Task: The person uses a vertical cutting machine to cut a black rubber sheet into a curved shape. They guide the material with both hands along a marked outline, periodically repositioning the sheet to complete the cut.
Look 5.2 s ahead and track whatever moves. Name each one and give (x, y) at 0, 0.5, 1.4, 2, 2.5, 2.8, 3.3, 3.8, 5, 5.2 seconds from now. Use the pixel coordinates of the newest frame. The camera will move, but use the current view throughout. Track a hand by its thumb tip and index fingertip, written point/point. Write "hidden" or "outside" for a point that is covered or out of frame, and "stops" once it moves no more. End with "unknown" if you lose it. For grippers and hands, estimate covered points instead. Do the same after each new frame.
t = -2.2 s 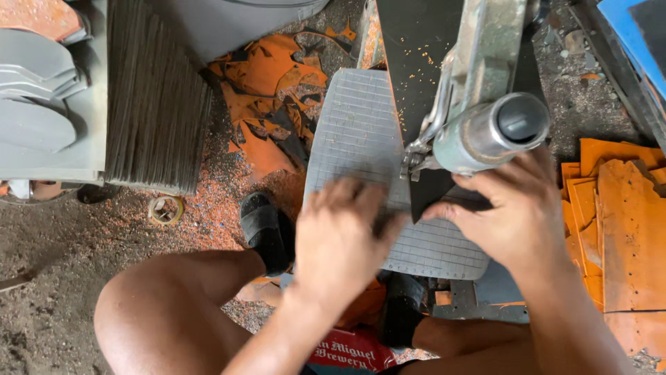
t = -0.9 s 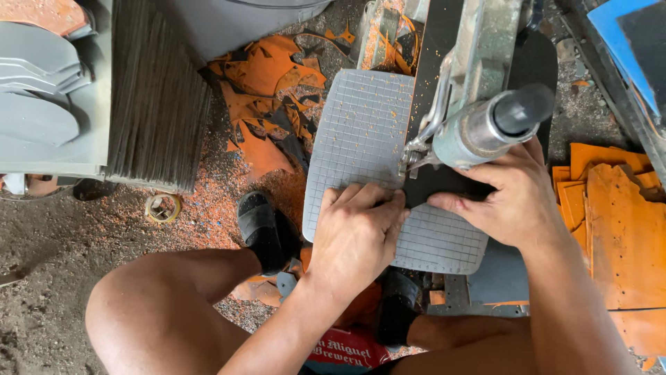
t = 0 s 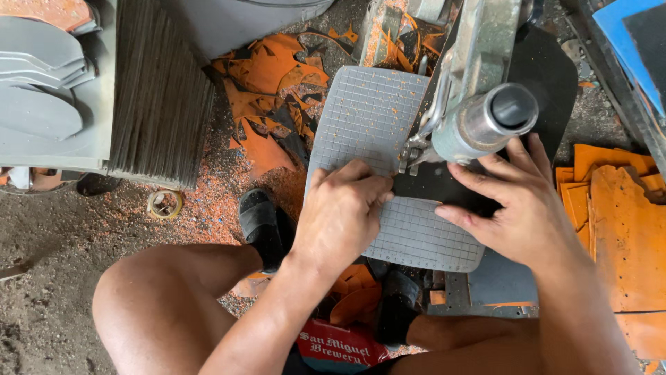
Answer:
large black rubber sheet with orange backing: (505, 109) (512, 116) (519, 129) (486, 118) (465, 111) (454, 108) (427, 115) (447, 113) (349, 256) (342, 230)
curved black rubber cutout: hidden hidden hidden (423, 142) (418, 305) hidden hidden hidden hidden hidden
left hand: (382, 196)/(388, 188) (370, 180)/(375, 176) (383, 159)/(376, 149) (385, 131)/(388, 121) (282, 161)/(258, 146) (241, 184)/(248, 179) unknown
right hand: (437, 213)/(452, 168) (418, 212)/(439, 177) (421, 195)/(438, 164) (428, 164)/(438, 141) (451, 290)/(467, 255) (527, 200)/(528, 208) (401, 142)/(412, 158) (445, 124)/(432, 135) (454, 286)/(453, 263) (446, 257)/(432, 236)

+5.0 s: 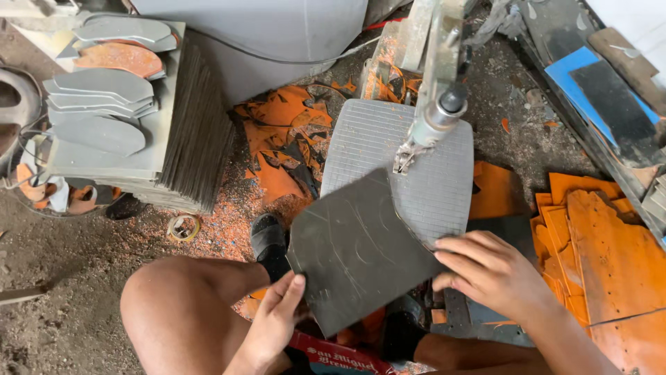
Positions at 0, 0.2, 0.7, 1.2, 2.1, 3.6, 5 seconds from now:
large black rubber sheet with orange backing: (356, 250) (350, 229) (349, 188) (352, 170) (354, 155) (358, 136) (337, 159)
left hand: (296, 281)/(315, 279) (296, 259)/(304, 246) (311, 210)/(302, 193) (314, 174)/(294, 154) (383, 225)/(367, 158) (387, 202)/(375, 132) (371, 210)/(354, 162)
right hand: (447, 278)/(444, 256) (438, 254)/(425, 235) (435, 234)/(424, 217) (416, 239)/(415, 220) (410, 239)/(409, 219) (408, 206)/(418, 198) (422, 183)/(433, 170)

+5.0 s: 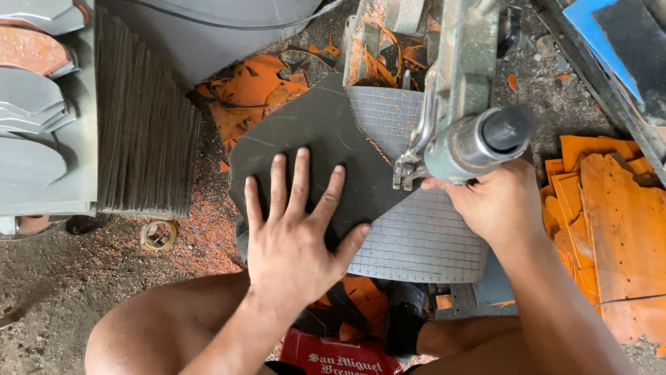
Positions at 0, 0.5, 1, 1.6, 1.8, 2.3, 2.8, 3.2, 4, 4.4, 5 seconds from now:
large black rubber sheet with orange backing: (317, 167) (312, 174) (310, 173) (317, 213) (363, 251) (402, 269) (408, 267) (411, 260) (417, 243) (420, 236) (424, 225)
left hand: (366, 226)/(340, 166) (375, 227)/(337, 173) (378, 219)/(341, 169) (380, 237)/(341, 191) (381, 273)/(367, 224) (402, 311)/(401, 259) (410, 302)/(406, 255) (403, 291)/(404, 245) (397, 272)/(399, 226) (397, 264)/(399, 216) (401, 249)/(404, 201)
right hand: (426, 182)/(439, 165) (450, 159)/(454, 144) (459, 151)/(462, 141) (445, 164)/(459, 149) (404, 268)/(401, 233) (432, 271)/(429, 242) (435, 263)/(431, 235) (440, 249)/(431, 230) (451, 225)/(442, 211) (453, 214)/(445, 200) (456, 193)/(452, 182)

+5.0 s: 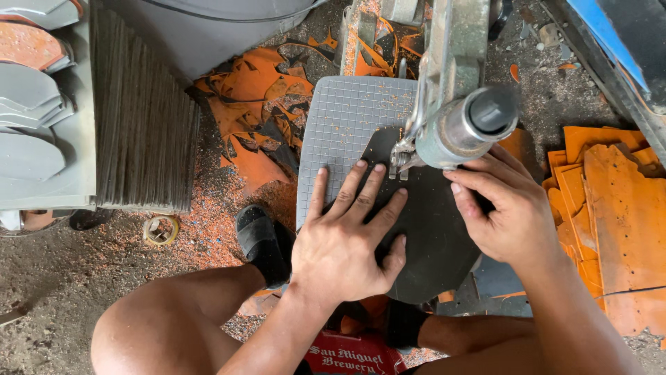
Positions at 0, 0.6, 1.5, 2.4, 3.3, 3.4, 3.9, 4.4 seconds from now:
large black rubber sheet with orange backing: (421, 216) (419, 210) (422, 193) (423, 174) (421, 151) (420, 148) (415, 132) (405, 120)
left hand: (398, 240)/(401, 192) (343, 256)/(338, 210) (364, 263)/(359, 205) (374, 243)/(362, 186) (380, 219)/(362, 163) (382, 217)/(361, 162) (388, 204)/(361, 154) (368, 209)/(357, 154)
right hand: (454, 184)/(450, 172) (366, 280)/(419, 216) (405, 272)/(434, 192) (422, 255)/(447, 179) (426, 226)/(445, 149) (428, 221)/(447, 147) (430, 203)/(444, 140) (437, 181)/(444, 148)

